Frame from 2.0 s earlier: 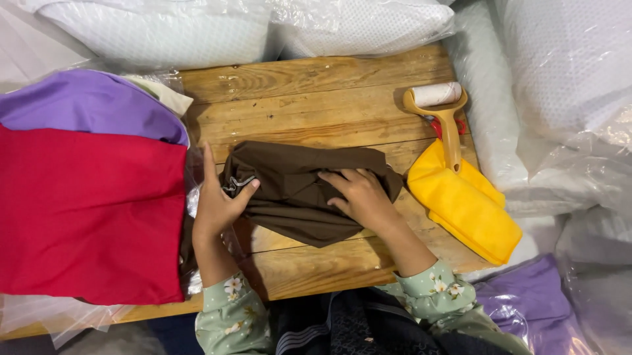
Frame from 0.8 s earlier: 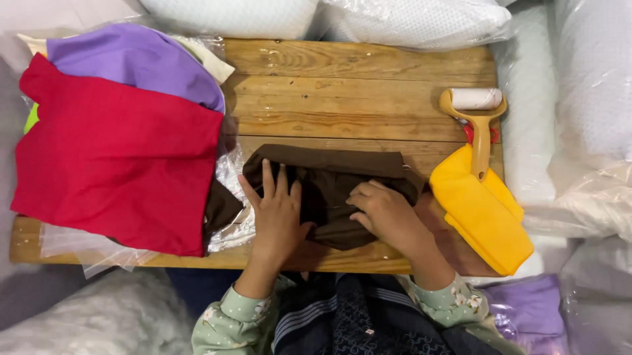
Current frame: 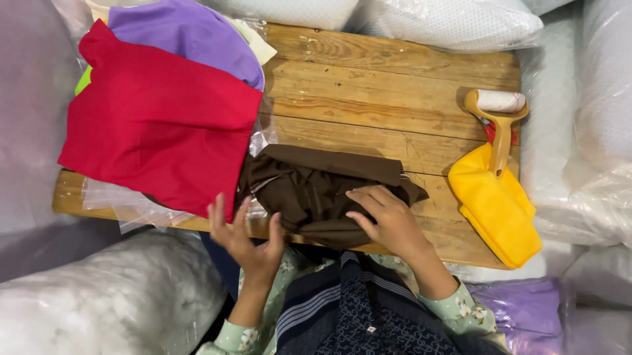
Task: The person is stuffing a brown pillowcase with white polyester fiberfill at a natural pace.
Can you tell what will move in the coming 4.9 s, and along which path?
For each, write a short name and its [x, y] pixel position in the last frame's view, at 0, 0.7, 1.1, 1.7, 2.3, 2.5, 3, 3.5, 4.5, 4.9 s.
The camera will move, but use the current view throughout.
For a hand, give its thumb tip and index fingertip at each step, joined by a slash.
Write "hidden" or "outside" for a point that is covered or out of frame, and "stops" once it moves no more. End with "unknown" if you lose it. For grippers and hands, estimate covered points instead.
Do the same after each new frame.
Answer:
brown pillowcase: [328, 193] [297, 191] [297, 191] [297, 191] [297, 191] [297, 191] [297, 191] [297, 187] [360, 125] [360, 125]
clear plastic bag of fiberfill: [114, 298] [114, 298] outside [106, 289] [88, 299] [81, 305] [81, 305] [81, 305] hidden hidden
clump of white fiberfill: hidden hidden hidden hidden [3, 309] outside outside [364, 198] [355, 130] [329, 113]
left hand: [278, 214]/[250, 200] [210, 239]/[191, 233] [107, 348]/outside outside/[98, 344] outside outside outside [313, 201]/[322, 185] [361, 137]/[364, 116] [335, 102]/[341, 100]
right hand: [348, 214]/[345, 196] [225, 280]/[216, 274] outside [134, 288]/[31, 272] [54, 313]/[17, 335] [14, 336]/outside outside [382, 187]/[394, 177] [378, 123]/[379, 118] [448, 113]/[446, 111]

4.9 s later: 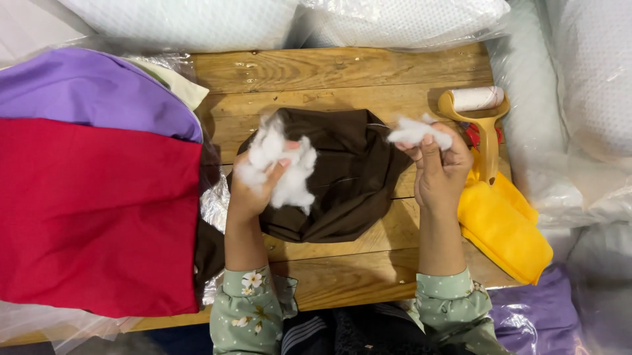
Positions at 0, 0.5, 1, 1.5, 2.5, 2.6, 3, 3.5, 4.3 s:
clump of white fiberfill: [284, 166] [315, 184] [327, 177] [330, 181] [331, 173] [334, 176] [313, 175] [321, 170] [327, 177]
left hand: [288, 158]/[295, 149] [314, 189]/[308, 171] [339, 191]/[323, 162] [313, 185]/[323, 167] [325, 168]/[327, 153] [331, 172]/[336, 158] [302, 159]/[309, 150] [318, 168]/[317, 143] [323, 168]/[324, 142]
right hand: [426, 136]/[423, 133] [379, 166]/[376, 158] [352, 177]/[359, 147] [380, 153]/[383, 151] [363, 174]/[360, 151] [350, 175]/[346, 154] [411, 139]/[415, 138] [352, 163]/[359, 146] [370, 200]/[366, 166]

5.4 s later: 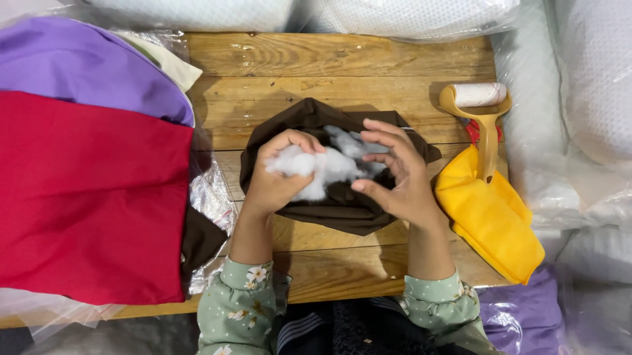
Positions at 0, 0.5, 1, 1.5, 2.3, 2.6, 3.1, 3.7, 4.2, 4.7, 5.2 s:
brown pillowcase: [336, 166] [336, 166] [336, 166] [336, 166] [336, 166] [342, 165] [349, 164] [352, 158] stops
clump of white fiberfill: [318, 166] [332, 154] [340, 176] [326, 157] [346, 171] [346, 171] [341, 176] [341, 170] [341, 168] [305, 155] [337, 159]
left hand: [315, 170]/[313, 155] [280, 150]/[274, 150] [346, 168]/[352, 152] [289, 153]/[296, 144] [326, 181]/[329, 163] [326, 183]/[330, 166] [326, 189]/[330, 180] [347, 163]/[345, 157] [344, 161]/[343, 148] [287, 138]/[291, 133] [333, 147]/[318, 138]
right hand: [349, 177]/[361, 137] [399, 144]/[409, 136] [355, 172]/[350, 166] [397, 154]/[393, 150] [340, 194]/[333, 188] [371, 166]/[368, 159] [377, 139]/[379, 124] [357, 162]/[350, 152] [347, 167]/[348, 152] [380, 144]/[378, 136] [359, 152]/[356, 146]

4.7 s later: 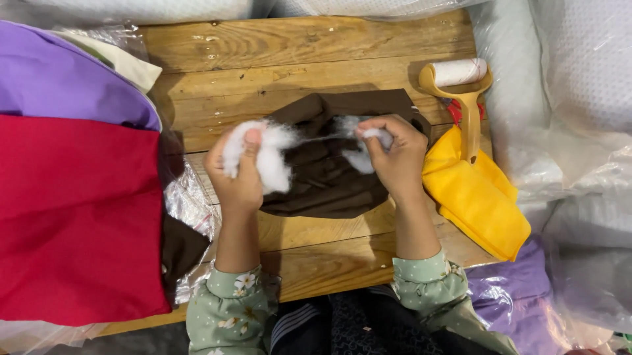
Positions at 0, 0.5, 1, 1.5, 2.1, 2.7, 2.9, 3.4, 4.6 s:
clump of white fiberfill: [281, 153] [315, 154] [322, 167] [316, 159] [320, 154] [328, 160] [324, 155] [324, 154] [336, 152]
left hand: [259, 136]/[263, 131] [309, 142]/[293, 133] [328, 155]/[324, 152] [295, 153]/[295, 152] [308, 147]/[305, 133] [324, 156]/[319, 135] [305, 148]/[294, 120] [302, 138]/[307, 120] [324, 163]/[325, 147]
right hand: [360, 134]/[356, 126] [339, 144]/[334, 138] [332, 160]/[332, 150] [359, 140]/[361, 141] [336, 142]/[329, 126] [326, 159]/[325, 133] [356, 132]/[363, 118] [336, 170]/[341, 137] [350, 171]/[360, 157]

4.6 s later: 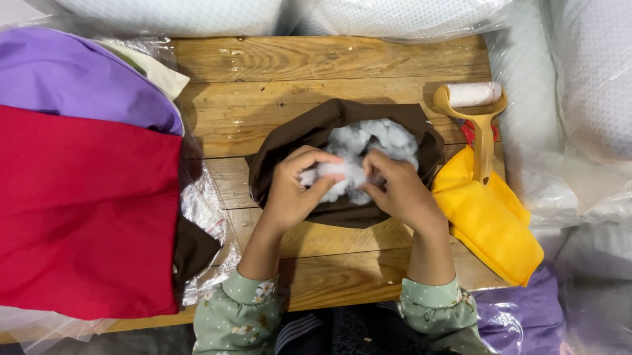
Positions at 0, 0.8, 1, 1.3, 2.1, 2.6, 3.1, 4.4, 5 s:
brown pillowcase: [344, 162] [344, 162] [344, 162] [344, 162] [344, 162] [344, 162] [344, 162] [343, 171] [332, 156]
clump of white fiberfill: [351, 166] [355, 166] [356, 167] [357, 168] [360, 166] [357, 166] [370, 160] [378, 167] [340, 193]
left hand: [339, 176]/[340, 161] [345, 174]/[340, 148] [349, 180]/[340, 161] [346, 180]/[340, 175] [339, 179]/[341, 171] [331, 190]/[335, 161] [335, 175]/[349, 143] [270, 176]/[261, 141] [284, 175]/[280, 152]
right hand: [363, 185]/[373, 172] [366, 166]/[365, 149] [348, 173]/[345, 160] [367, 156]/[364, 156] [379, 157]/[388, 145] [355, 172]/[350, 152] [353, 195]/[339, 180] [352, 172]/[363, 148] [293, 178]/[289, 166]

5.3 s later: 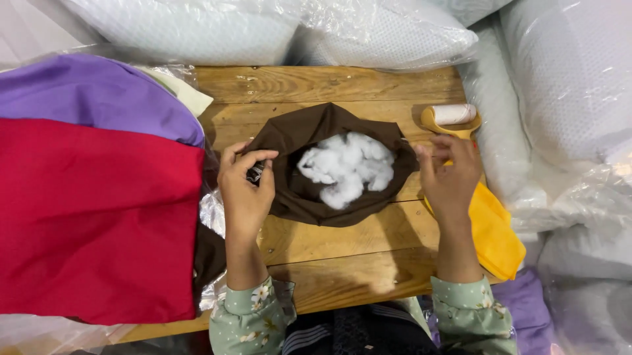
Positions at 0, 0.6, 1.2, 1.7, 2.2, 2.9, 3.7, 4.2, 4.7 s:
brown pillowcase: [331, 165] [340, 189] [344, 187] [342, 193] [323, 191] stops
clump of white fiberfill: hidden hidden hidden hidden hidden hidden outside [268, 257] [372, 196]
left hand: [266, 166]/[273, 153] [269, 195]/[268, 154] [274, 204]/[272, 151] [243, 281]/[223, 258] outside outside outside [249, 348]/[251, 348] [316, 345]/[318, 317]
right hand: [409, 148]/[420, 141] [415, 206]/[430, 217] [357, 233]/[345, 178] [310, 272]/[299, 258] outside outside outside [295, 258]/[305, 253] [376, 203]/[382, 196]

